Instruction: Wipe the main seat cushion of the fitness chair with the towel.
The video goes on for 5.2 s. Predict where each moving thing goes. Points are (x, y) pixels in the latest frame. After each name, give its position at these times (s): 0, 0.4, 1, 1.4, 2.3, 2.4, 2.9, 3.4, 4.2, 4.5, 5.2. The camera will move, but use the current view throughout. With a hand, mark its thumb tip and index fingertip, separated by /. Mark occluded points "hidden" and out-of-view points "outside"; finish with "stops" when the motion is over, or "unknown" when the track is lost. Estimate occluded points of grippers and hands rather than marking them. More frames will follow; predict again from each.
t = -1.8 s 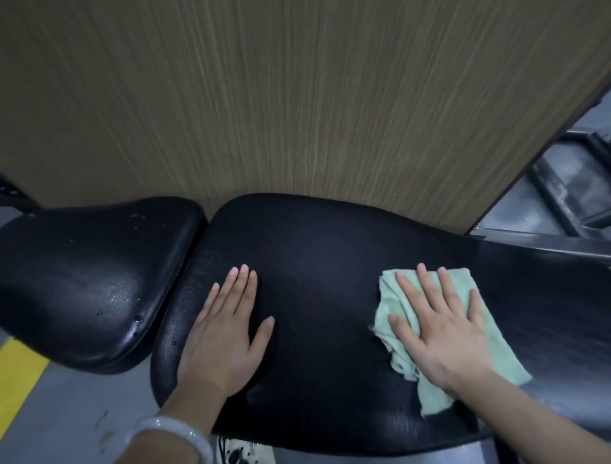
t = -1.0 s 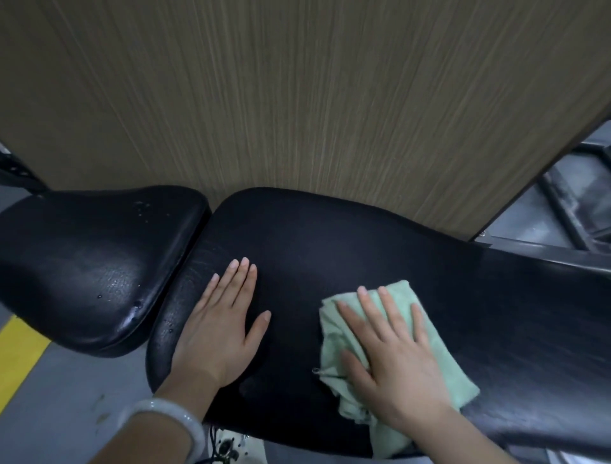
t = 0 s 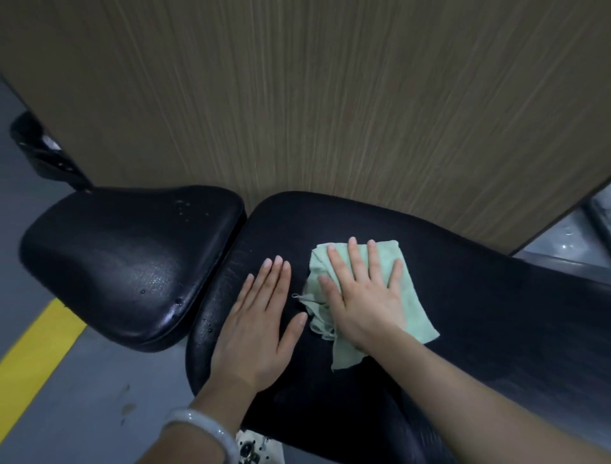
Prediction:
light green towel: (365, 298) (370, 302) (275, 306) (255, 268) (257, 296) (268, 279) (310, 216) (269, 265) (273, 231) (258, 309) (279, 238)
left hand: (303, 306)/(284, 264) (353, 304)/(334, 257) (318, 292)/(305, 246) (291, 256)/(281, 215) (297, 293)/(291, 264) (308, 273)/(302, 246) (345, 211)/(348, 184) (306, 260)/(301, 231) (307, 216)/(295, 187) (295, 296)/(282, 265) (311, 222)/(300, 193)
right hand: (326, 275)/(332, 240) (450, 283)/(440, 254) (381, 293)/(401, 266) (370, 295)/(388, 281) (370, 289)/(391, 273) (368, 287)/(389, 269) (364, 284)/(381, 261) (363, 280)/(380, 246) (364, 280)/(380, 256) (365, 282)/(379, 266) (363, 281)/(376, 264)

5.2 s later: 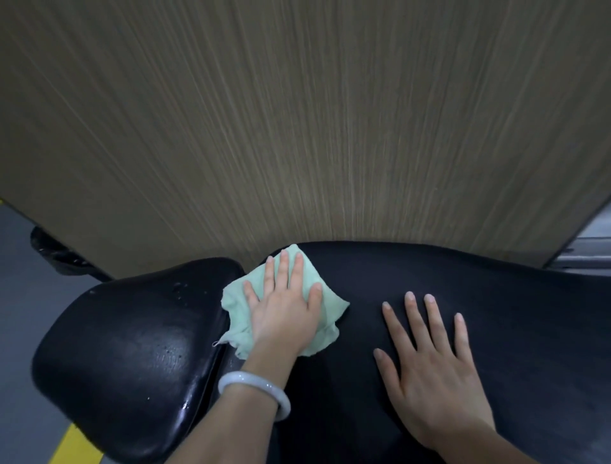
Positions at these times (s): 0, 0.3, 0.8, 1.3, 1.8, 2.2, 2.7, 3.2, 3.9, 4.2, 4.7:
light green towel: (283, 304) (288, 364) (285, 363) (288, 386) (287, 378) (285, 344) (266, 400) (263, 356) (263, 369) (262, 331) (266, 453)
left hand: (312, 279)/(295, 249) (326, 341)/(305, 295) (324, 341)/(308, 288) (328, 369)/(311, 320) (334, 365)/(326, 311) (323, 327)/(310, 278) (309, 382)/(298, 324) (297, 336)/(285, 288) (301, 354)/(293, 299) (297, 312)/(289, 271) (311, 427)/(297, 369)
right hand: (382, 342)/(395, 311) (384, 342)/(397, 315) (387, 342)/(398, 308) (385, 342)/(395, 308) (385, 342)/(396, 307) (385, 342)/(394, 306) (386, 342)/(396, 306) (385, 342)/(394, 306) (385, 341)/(394, 305) (384, 342)/(394, 306) (383, 343)/(388, 301)

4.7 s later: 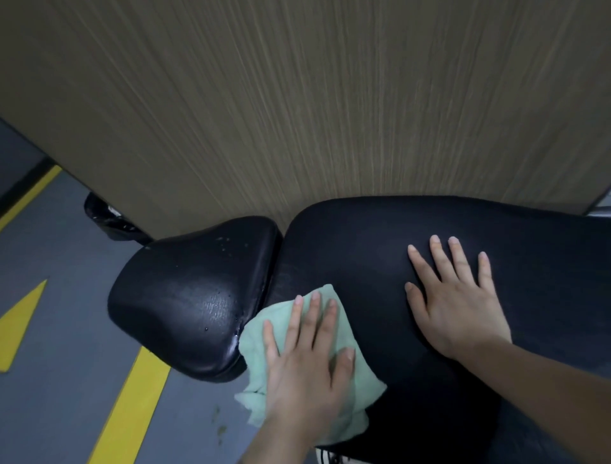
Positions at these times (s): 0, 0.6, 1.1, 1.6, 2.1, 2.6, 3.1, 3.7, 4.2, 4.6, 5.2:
light green towel: (308, 368) (300, 282) (310, 376) (308, 276) (319, 302) (327, 306) (327, 251) (325, 351) (313, 268) (320, 341) (320, 261)
left hand: (346, 349)/(332, 305) (333, 269)/(327, 231) (349, 367)/(338, 317) (343, 264)/(338, 227) (355, 291)/(340, 255) (371, 300)/(370, 258) (364, 236)/(353, 201) (383, 388)/(377, 311) (348, 261)/(349, 221) (366, 346)/(354, 295) (354, 248)/(344, 210)

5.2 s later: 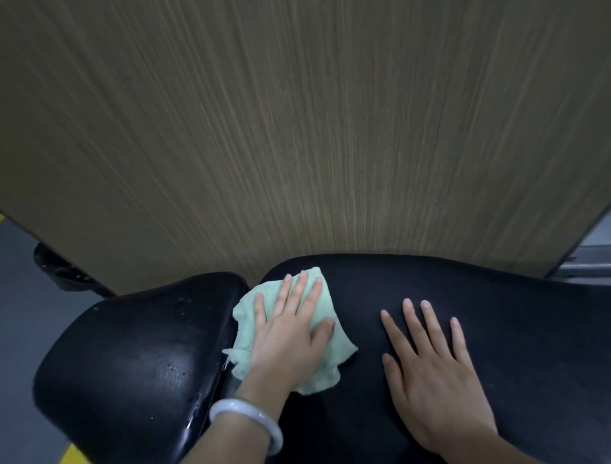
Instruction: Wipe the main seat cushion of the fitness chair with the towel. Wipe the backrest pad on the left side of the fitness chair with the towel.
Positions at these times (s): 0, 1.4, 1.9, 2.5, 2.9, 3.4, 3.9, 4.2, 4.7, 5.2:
light green towel: (290, 332) (216, 359) (204, 339) (203, 311) (193, 325) (176, 334) (164, 320) (171, 346) (185, 314) (166, 337)
left hand: (327, 317)/(317, 273) (158, 385)/(146, 348) (110, 369)/(119, 322) (131, 348)/(130, 335) (128, 349)/(121, 334) (113, 353)/(96, 328) (114, 351)/(97, 325) (117, 350)/(101, 324) (112, 360)/(88, 333) (105, 362)/(106, 330)
right hand: (391, 344)/(394, 321) (168, 342)/(167, 311) (156, 336)/(158, 300) (155, 310)/(159, 281) (148, 331)/(147, 300) (140, 346)/(131, 321) (122, 330)/(112, 306) (130, 364)/(123, 334) (146, 318)/(141, 295) (128, 342)/(123, 315)

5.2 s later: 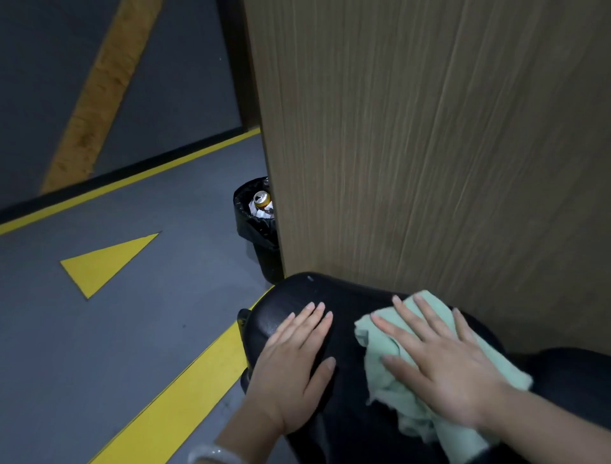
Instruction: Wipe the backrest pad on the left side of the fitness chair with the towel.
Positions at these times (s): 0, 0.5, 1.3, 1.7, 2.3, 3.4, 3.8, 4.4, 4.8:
light green towel: (437, 375) (450, 422) (446, 444) (443, 343) (426, 371) (380, 343) (374, 371) (314, 316) (310, 358)
left hand: (335, 352)/(333, 312) (328, 352)/(332, 314) (327, 352)/(331, 314) (326, 352)/(331, 313) (323, 350)/(329, 314) (331, 346)/(315, 294) (379, 345)/(374, 325) (343, 288)/(326, 255) (337, 351)/(338, 301)
right hand: (390, 353)/(371, 311) (389, 407)/(379, 362) (380, 434)/(379, 391) (399, 313)/(402, 280) (376, 353)/(367, 304) (341, 316)/(341, 280) (408, 296)/(395, 274) (396, 334)/(393, 317) (399, 327)/(392, 292)

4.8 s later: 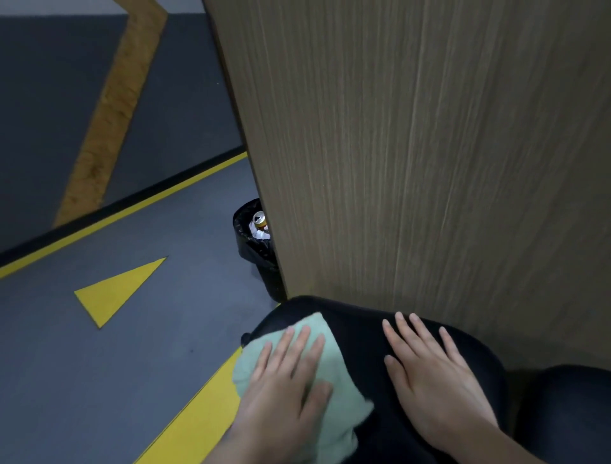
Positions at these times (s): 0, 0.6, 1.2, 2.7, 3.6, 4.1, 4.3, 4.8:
light green towel: (301, 392) (293, 347) (281, 369) outside (307, 430) (291, 399) (315, 454) (306, 434)
left hand: (327, 384)/(328, 330) (318, 321)/(311, 293) (283, 333)/(257, 315) outside/(319, 443) (308, 386)/(253, 383) (299, 363)/(253, 355) (329, 412)/(272, 393) (310, 391)/(260, 377)
right hand: (390, 355)/(385, 316) (390, 357)/(381, 315) (396, 357)/(386, 309) (389, 348)/(386, 309) (388, 349)/(385, 311) (382, 352)/(386, 311) (375, 408)/(383, 377) (370, 405)/(370, 350)

